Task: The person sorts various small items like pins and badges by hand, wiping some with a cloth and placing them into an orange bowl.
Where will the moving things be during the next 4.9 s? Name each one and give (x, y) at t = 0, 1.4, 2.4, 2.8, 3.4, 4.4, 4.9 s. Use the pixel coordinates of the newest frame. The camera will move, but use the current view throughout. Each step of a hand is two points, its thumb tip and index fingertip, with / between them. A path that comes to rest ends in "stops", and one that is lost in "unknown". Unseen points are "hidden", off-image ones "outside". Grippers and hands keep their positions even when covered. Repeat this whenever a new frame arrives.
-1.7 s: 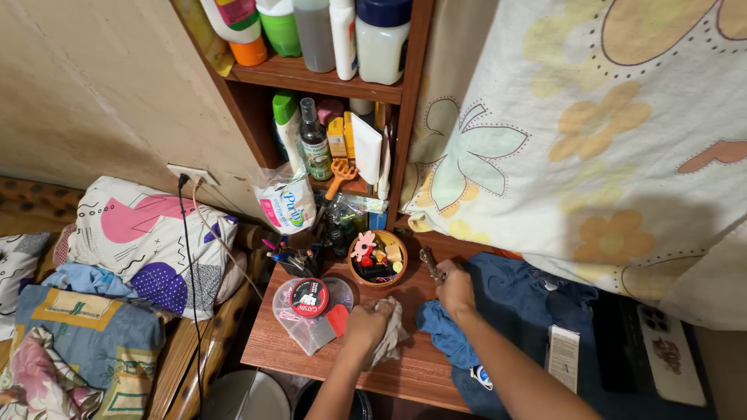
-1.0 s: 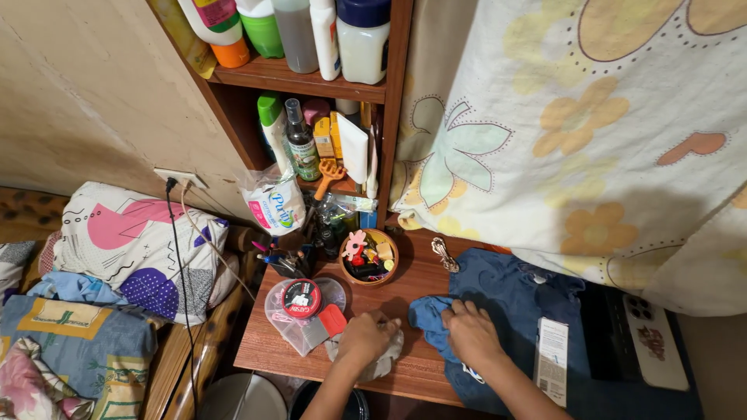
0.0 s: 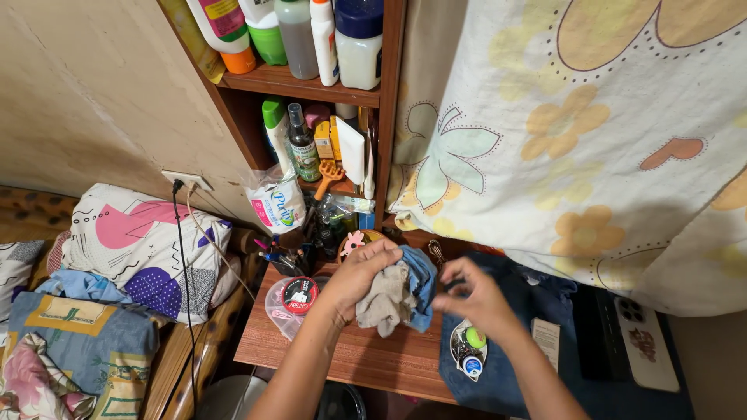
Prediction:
grey wiping cloth: (384, 299) (349, 301) (340, 332) (372, 321) (369, 324) (354, 331) (349, 321)
blue cloth: (418, 286) (382, 353) (394, 343) (387, 349) stops
orange bowl: (362, 245) (367, 257) (368, 286) (385, 290) (391, 271) (399, 276) (411, 280)
bunch of pins and trinkets: (355, 244) (355, 244) (368, 282) (384, 286) (383, 295) (392, 316) (392, 316)
left hand: (399, 252)/(401, 258) (347, 264)/(342, 277) (340, 291)/(330, 300) (373, 309)/(356, 306) (367, 300)/(358, 267) (374, 296)/(375, 266) (362, 277)/(367, 263)
right hand: (432, 304)/(441, 281) (402, 343)/(406, 325) (401, 294)/(392, 283) (405, 258)/(399, 279) (414, 281)/(415, 261) (395, 290)/(418, 250) (415, 290)/(431, 257)

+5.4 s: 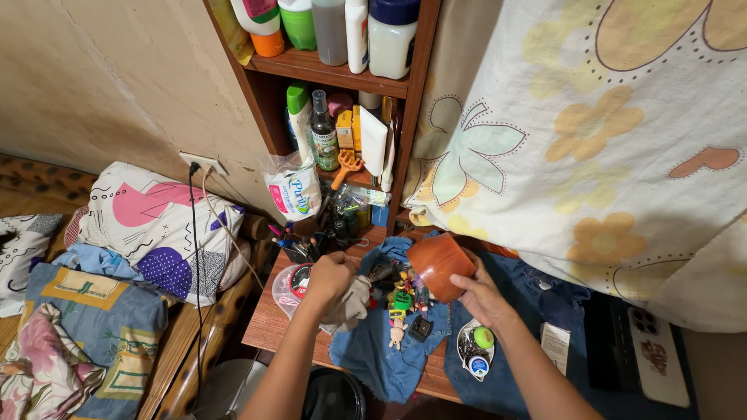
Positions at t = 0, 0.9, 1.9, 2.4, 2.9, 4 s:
grey wiping cloth: (348, 304) (359, 299) (389, 307) (368, 298) (372, 270) (372, 270)
orange bowl: (441, 266) (465, 269) (461, 291) (449, 287) (443, 282) (418, 284)
left hand: (352, 264)/(355, 266) (352, 257)/(357, 260) (373, 267)/(373, 273) (355, 280)/(352, 273) (357, 329)/(341, 332) (367, 337)/(360, 336)
right hand: (454, 278)/(457, 248) (509, 272)/(455, 259) (504, 297)/(459, 285) (475, 287)/(456, 275) (476, 283)/(450, 273) (418, 296)/(445, 264)

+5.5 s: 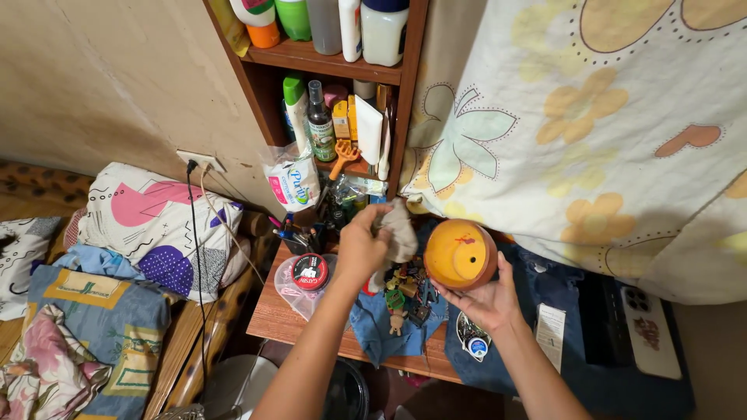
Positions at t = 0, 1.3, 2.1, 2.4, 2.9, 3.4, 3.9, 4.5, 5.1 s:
grey wiping cloth: (397, 233) (433, 249) (438, 246) (437, 259) (437, 239) (439, 243) (430, 271) (369, 247) (407, 201)
orange bowl: (460, 255) (449, 236) (434, 231) (428, 230) (420, 233) (422, 232) (428, 230) (456, 238) (451, 234)
left hand: (386, 231)/(384, 213) (437, 220)/(446, 208) (443, 226)/(437, 218) (450, 242)/(445, 229) (453, 256)/(434, 227) (445, 241)/(444, 224) (432, 236)/(435, 239) (342, 219)/(366, 215) (437, 218)/(404, 193)
right hand: (498, 251)/(456, 253) (473, 231)/(433, 230) (476, 231)/(438, 231) (474, 226)/(435, 226) (471, 226)/(444, 228) (460, 216)/(432, 216) (455, 233)/(450, 207) (502, 228)/(462, 214) (485, 230)/(447, 226)

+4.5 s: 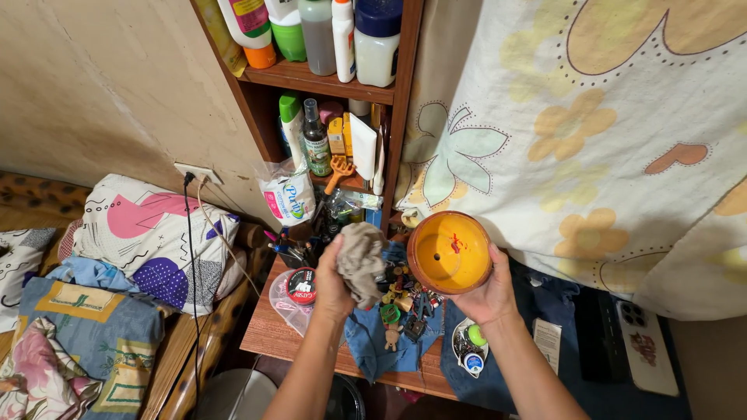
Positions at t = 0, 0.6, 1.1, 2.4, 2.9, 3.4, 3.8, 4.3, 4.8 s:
grey wiping cloth: (363, 262) (400, 218) (392, 229) (379, 238) (390, 220) (402, 237) (415, 287) (371, 281) (384, 253)
orange bowl: (449, 253) (444, 249) (429, 256) (436, 244) (439, 236) (425, 246) (419, 247) (415, 256) (444, 257)
left hand: (337, 235)/(360, 231) (430, 234)/(398, 209) (403, 237)/(395, 227) (417, 251)/(382, 235) (408, 232)/(385, 219) (432, 262)/(435, 252) (420, 227)/(439, 224) (433, 252)/(430, 241) (375, 241)/(378, 247)
right hand: (494, 244)/(455, 230) (478, 246)/(441, 241) (418, 300)/(428, 280) (436, 291)/(430, 274) (463, 240)/(458, 222) (430, 253)/(446, 214) (423, 256)/(443, 220) (435, 258)/(440, 232) (474, 253)/(457, 252)

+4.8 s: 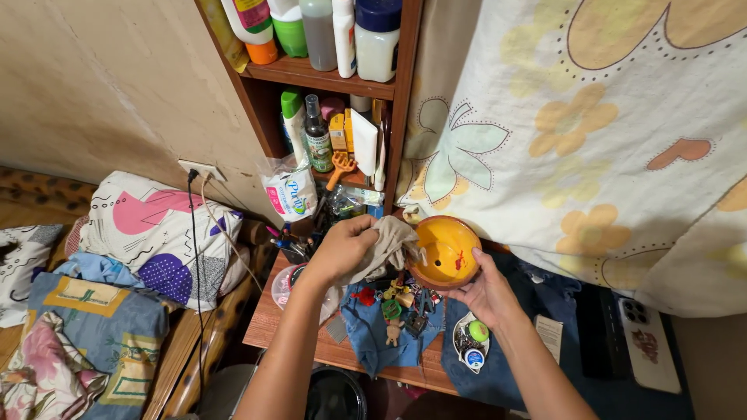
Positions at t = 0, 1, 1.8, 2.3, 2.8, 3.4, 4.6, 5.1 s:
grey wiping cloth: (385, 247) (389, 197) (415, 265) (355, 260) (355, 293) (403, 253) (416, 253) (337, 251)
orange bowl: (445, 252) (435, 263) (463, 267) (477, 276) (480, 281) stops
left hand: (376, 236)/(379, 242) (360, 196)/(374, 183) (415, 244)/(425, 241) (352, 239)/(365, 239) (354, 250)/(366, 258) (373, 279)/(371, 260) (419, 253)/(409, 213) (333, 262)/(338, 240)
right hand: (476, 248)/(458, 247) (465, 253)/(454, 249) (489, 257)/(485, 254) (503, 280)/(495, 282) (496, 282)/(509, 267) (454, 226)/(448, 224) (427, 243)/(419, 226) (439, 253)/(435, 244)

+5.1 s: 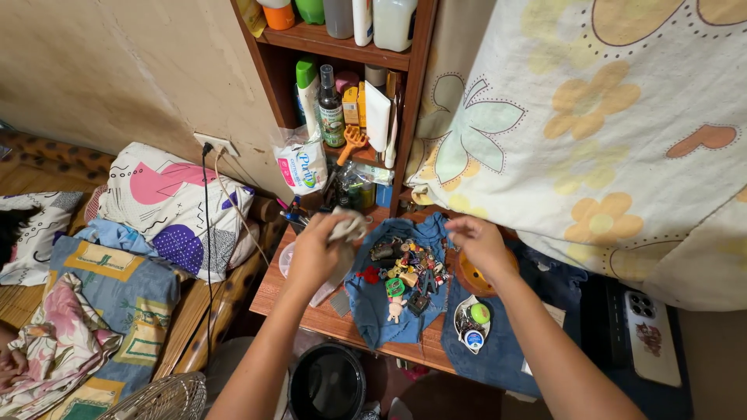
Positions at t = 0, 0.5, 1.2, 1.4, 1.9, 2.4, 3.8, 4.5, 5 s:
grey wiping cloth: (347, 229) (336, 254) (323, 286) stops
green badge: (394, 286) (394, 286) (394, 286) (394, 286) (394, 286) (394, 286) (404, 273) (423, 249) (414, 236)
left hand: (342, 239)/(349, 217) (350, 296)/(347, 269) (384, 255)/(394, 244) (406, 260)/(408, 252) (406, 240)/(412, 243) (394, 289)/(388, 277) (380, 267)/(386, 271) (377, 279)/(383, 280) (374, 273)/(379, 284)
right hand: (449, 236)/(445, 227) (433, 271)/(428, 268) (433, 271)/(425, 267) (426, 273)/(419, 266) (415, 250)/(416, 245) (419, 274)/(415, 268) (403, 283)/(403, 263) (420, 260)/(423, 241) (431, 268)/(427, 260)

